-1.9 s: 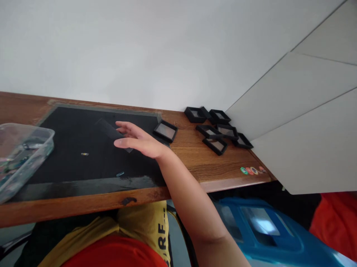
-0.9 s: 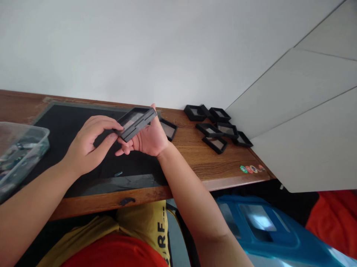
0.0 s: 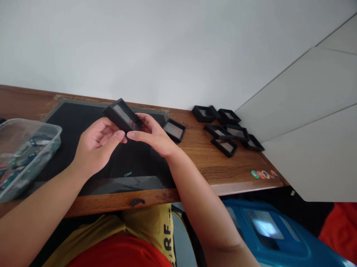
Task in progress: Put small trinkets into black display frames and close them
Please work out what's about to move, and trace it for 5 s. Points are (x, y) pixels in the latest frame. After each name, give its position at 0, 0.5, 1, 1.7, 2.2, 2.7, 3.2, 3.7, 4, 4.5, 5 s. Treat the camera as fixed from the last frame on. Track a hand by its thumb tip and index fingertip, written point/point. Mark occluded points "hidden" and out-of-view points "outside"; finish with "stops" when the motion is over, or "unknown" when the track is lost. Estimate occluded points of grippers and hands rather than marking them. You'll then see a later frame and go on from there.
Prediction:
black hinged display frame: (123, 118) (120, 121) (118, 121) (119, 120) (120, 121) (123, 124) (123, 128) (125, 130) (125, 130) (126, 131) (128, 131)
left hand: (126, 130)/(123, 128) (121, 129)/(119, 130) (122, 134)/(121, 133) (121, 136)/(120, 134) (122, 136)/(120, 133) (132, 143)/(127, 142) (125, 136)/(121, 134) (126, 139)/(121, 133) (127, 139)/(120, 137) (127, 138)/(120, 135) (129, 138)/(122, 134)

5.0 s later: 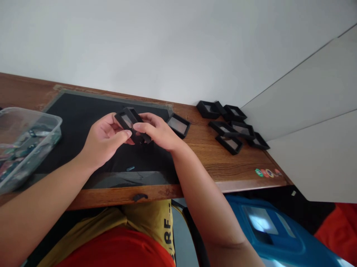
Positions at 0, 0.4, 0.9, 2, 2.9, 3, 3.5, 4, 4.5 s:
black hinged display frame: (132, 125) (146, 119) (139, 113) (142, 115) (142, 124) (141, 124) (138, 126) (141, 124) (141, 122)
left hand: (133, 132)/(126, 127) (134, 133)/(128, 131) (132, 127)/(123, 128) (136, 131)/(129, 132) (140, 141)/(137, 139) (141, 143)/(137, 141) (136, 140)/(131, 133) (113, 132)/(109, 129) (109, 130)/(112, 130)
right hand: (129, 124)/(132, 121) (162, 93)/(147, 111) (149, 98)/(143, 107) (151, 98)/(143, 111) (147, 109)/(141, 110) (144, 110)/(138, 111) (143, 116)/(145, 106) (154, 108)/(157, 109) (136, 166)/(137, 155)

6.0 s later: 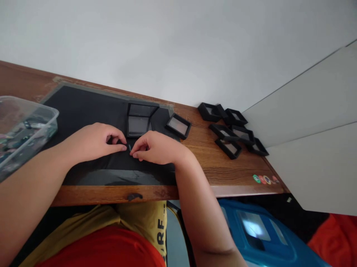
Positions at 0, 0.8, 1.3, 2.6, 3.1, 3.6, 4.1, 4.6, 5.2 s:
small teal trinket: (130, 148) (129, 148) (129, 148) (130, 131) (134, 130) (132, 128) (129, 131) (130, 133) (134, 125)
left hand: (126, 147)/(122, 146) (126, 146)/(123, 147) (127, 147)/(124, 148) (131, 135)/(130, 133) (131, 131)/(130, 135) (130, 129)/(127, 137) (130, 123)/(126, 131) (134, 126)/(127, 135) (124, 118)/(123, 124)
right hand: (136, 155)/(131, 158) (131, 152)/(128, 146) (131, 152)/(129, 145) (131, 133)/(133, 137) (134, 129)/(137, 133) (133, 127)/(136, 131) (126, 140)/(133, 139) (125, 142)/(134, 129) (134, 129)/(135, 124)

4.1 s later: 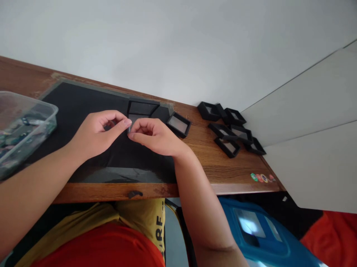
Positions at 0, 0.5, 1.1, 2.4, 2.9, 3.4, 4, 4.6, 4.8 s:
small teal trinket: (129, 128) (131, 130) (134, 122) stops
small pink trinket: hidden hidden hidden hidden hidden (86, 98) (135, 118) (138, 117) (139, 117)
left hand: (130, 121)/(127, 128) (135, 124)/(127, 133) (124, 116)/(124, 122) (45, 138)/(48, 131) unknown
right hand: (126, 138)/(134, 137) (126, 139)/(134, 127) (134, 127)/(135, 122) (141, 121)/(141, 120) (141, 121)/(141, 121) (145, 107)/(145, 121) (134, 119)/(135, 120) (140, 116)/(139, 120) (140, 116)/(140, 119)

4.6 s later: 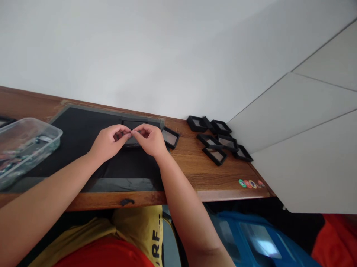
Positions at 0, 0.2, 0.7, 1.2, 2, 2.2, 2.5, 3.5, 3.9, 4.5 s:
left hand: (131, 134)/(130, 134) (131, 134)/(130, 134) (125, 129)/(125, 129) (124, 128)/(123, 128) (129, 130)/(127, 130) (128, 128)/(126, 128) (124, 126)/(122, 126) (125, 134)/(124, 133) stops
right hand: (132, 132)/(132, 135) (132, 131)/(132, 134) (135, 132)/(134, 133) (131, 139)/(132, 137) (124, 135)/(130, 133) (123, 135)/(133, 136) (131, 131)/(138, 134) (140, 137)/(140, 139) (129, 138)/(131, 137) (134, 137)/(134, 140)

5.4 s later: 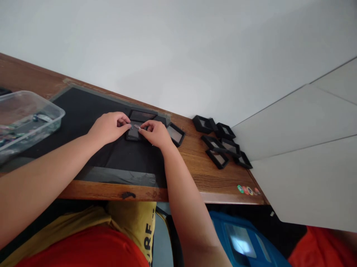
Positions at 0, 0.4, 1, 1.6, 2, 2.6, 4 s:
right hand: (139, 130)/(140, 130) (141, 132)/(137, 131) (139, 128)/(132, 126) (139, 125)/(140, 128) (145, 125)/(145, 131) (145, 126)/(146, 130) (145, 133)/(142, 136)

